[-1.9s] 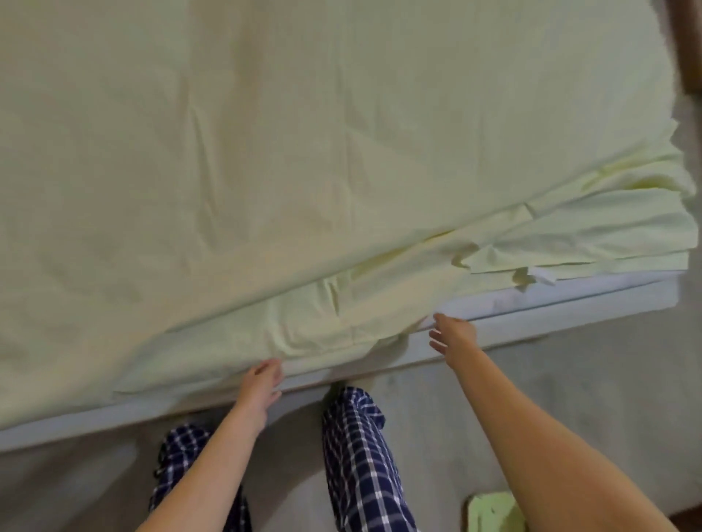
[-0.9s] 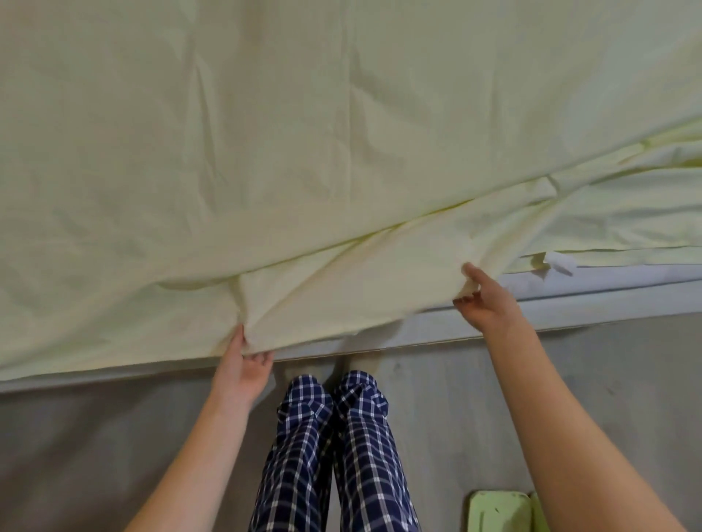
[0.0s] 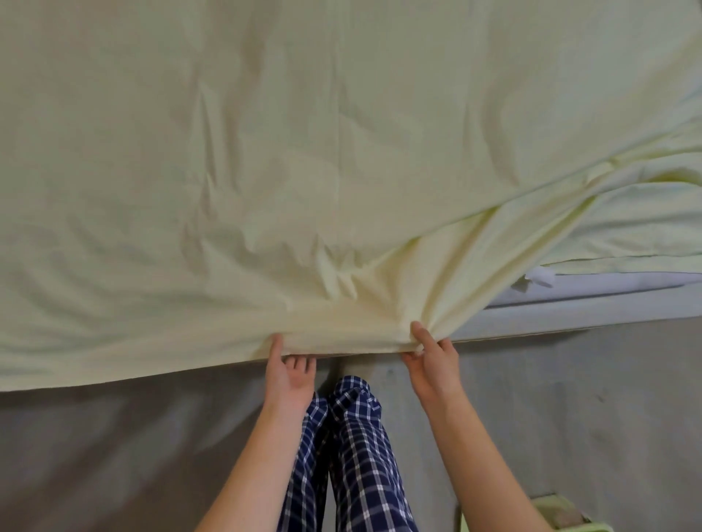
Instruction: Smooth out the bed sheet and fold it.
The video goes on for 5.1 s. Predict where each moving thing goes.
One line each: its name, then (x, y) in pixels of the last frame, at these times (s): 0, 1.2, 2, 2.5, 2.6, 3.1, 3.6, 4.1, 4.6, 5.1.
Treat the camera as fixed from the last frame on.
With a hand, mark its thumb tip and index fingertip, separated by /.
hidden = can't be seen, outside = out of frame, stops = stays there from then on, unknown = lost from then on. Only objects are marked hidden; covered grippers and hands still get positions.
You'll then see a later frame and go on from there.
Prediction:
pale yellow bed sheet: (329, 170) (293, 111) (466, 109) (482, 118) (493, 111) (603, 116) (665, 93) outside outside outside
left hand: (286, 332)/(296, 335) (251, 357)/(250, 376) (551, 335)/(539, 334) (549, 322)/(537, 326) (527, 326)/(519, 335) outside outside outside/(698, 357) outside/(665, 360) (691, 342)/(645, 339)
right hand: (411, 325)/(417, 317) (533, 348)/(520, 344) (588, 330)/(559, 320) outside outside outside outside outside outside outside

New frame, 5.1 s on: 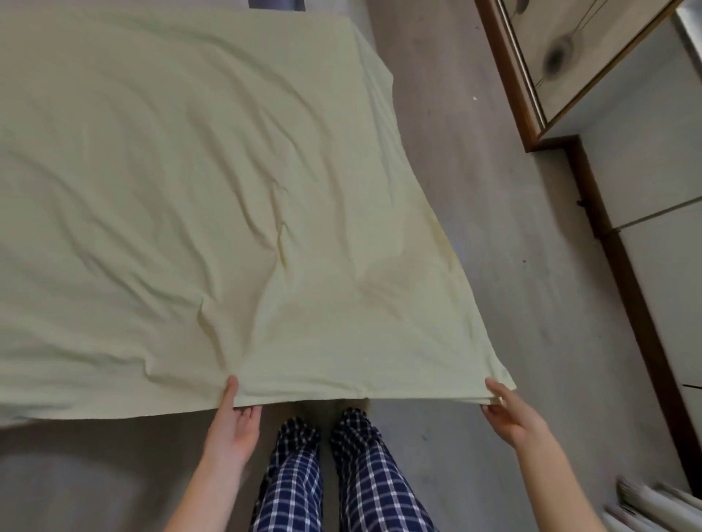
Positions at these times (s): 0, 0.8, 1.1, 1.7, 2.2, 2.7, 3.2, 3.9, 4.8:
pale yellow bed sheet: (214, 225) (108, 83) (82, 16) (196, 153) (217, 187) (225, 205) (266, 219) (292, 253) (289, 253)
left hand: (237, 381)/(242, 380) (121, 134)/(126, 124) (81, 125)/(84, 130) (254, 308)/(252, 312) (265, 338)/(261, 343) (277, 362)/(273, 368) (241, 270)/(249, 268) (271, 341)/(275, 342) (266, 348)/(267, 350)
right hand: (487, 389)/(488, 385) (444, 32)/(452, 23) outside (480, 259)/(490, 258) (474, 297)/(477, 292) (478, 312)/(487, 317) (480, 259)/(478, 257) (458, 336)/(454, 332) (425, 342)/(429, 347)

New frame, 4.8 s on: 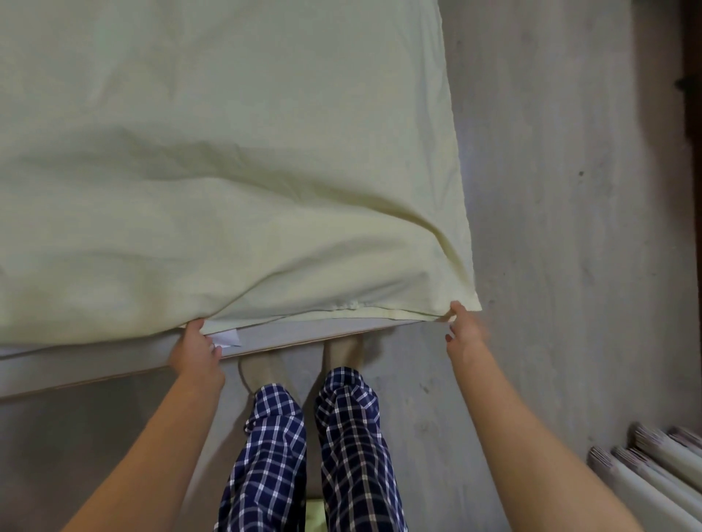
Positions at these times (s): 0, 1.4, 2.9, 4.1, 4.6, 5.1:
pale yellow bed sheet: (225, 159) outside outside outside outside outside
left hand: (202, 318)/(205, 320) (105, 365)/(126, 358) outside outside outside outside
right hand: (449, 303)/(453, 308) (130, 378)/(138, 389) outside outside outside outside

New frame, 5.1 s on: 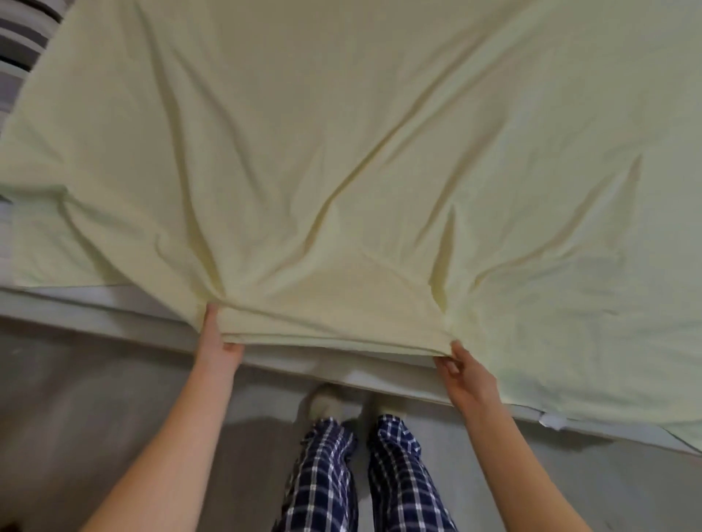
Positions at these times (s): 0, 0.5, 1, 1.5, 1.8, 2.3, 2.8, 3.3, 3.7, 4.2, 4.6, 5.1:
pale yellow bed sheet: (362, 181) (296, 179) (279, 165) (267, 143) (271, 142) (270, 144) (257, 141) (262, 142) (215, 136) (146, 124) (163, 141) (106, 126)
left hand: (219, 301)/(231, 301) (193, 317)/(194, 323) (187, 315)/(191, 319) (177, 312)/(177, 309) (194, 296)/(205, 293) (171, 293)/(185, 292) (144, 252)/(162, 250) (115, 281)/(136, 283) (108, 289)/(129, 291) (18, 229)/(40, 236) outside outside
right hand: (449, 348)/(449, 347) (433, 370)/(433, 369) (300, 332)/(301, 337) (214, 316)/(207, 320) (213, 321)/(214, 318) (224, 306)/(228, 308) (226, 289)/(222, 287) (256, 293)/(248, 293) (126, 290)/(124, 296) (130, 272)/(127, 274) (134, 319)/(143, 326) (154, 300)/(148, 301)

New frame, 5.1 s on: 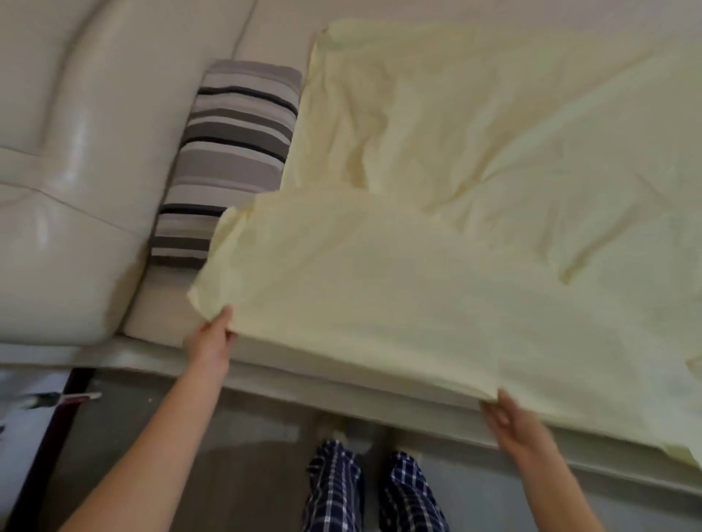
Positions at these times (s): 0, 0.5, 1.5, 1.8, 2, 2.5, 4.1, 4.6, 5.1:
pale yellow bed sheet: (483, 230) (372, 214) (326, 213) (333, 210) (338, 204) (414, 215) hidden (542, 236) outside
left hand: (230, 309)/(231, 308) (213, 360)/(209, 354) (191, 340)/(191, 347) (171, 347)/(166, 358) (178, 349)/(173, 358) (260, 259)/(254, 238) unknown
right hand: (499, 396)/(497, 398) (306, 392)/(296, 404) (200, 351)/(210, 350) (203, 367)/(232, 365) (171, 387)/(187, 340) (209, 355)/(216, 323) unknown

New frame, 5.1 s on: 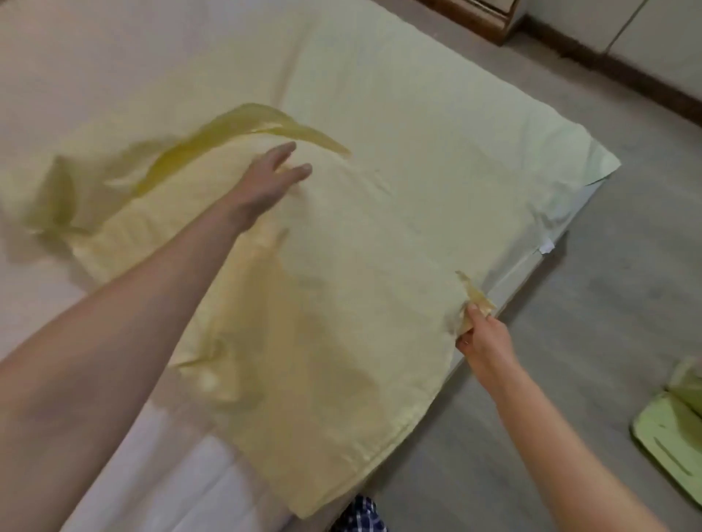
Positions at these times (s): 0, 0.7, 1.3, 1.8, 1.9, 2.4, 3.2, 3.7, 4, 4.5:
pale yellow bed sheet: (351, 219) (315, 258) (248, 308) (209, 306) (182, 304) (138, 269) (126, 244) (118, 249) (126, 241) (160, 239)
left hand: (304, 163)/(291, 142) (201, 373)/(211, 382) (100, 376)/(102, 378) (31, 414)/(38, 416) (24, 388)/(33, 391) outside (7, 295)/outside (6, 295)/outside outside (0, 290)/outside
right hand: (466, 307)/(457, 307) (280, 463)/(289, 425) outside (158, 379)/(160, 348) (139, 332)/(134, 301) (140, 304)/(149, 278) (86, 240)/(100, 243) (67, 268)/(62, 252) unknown

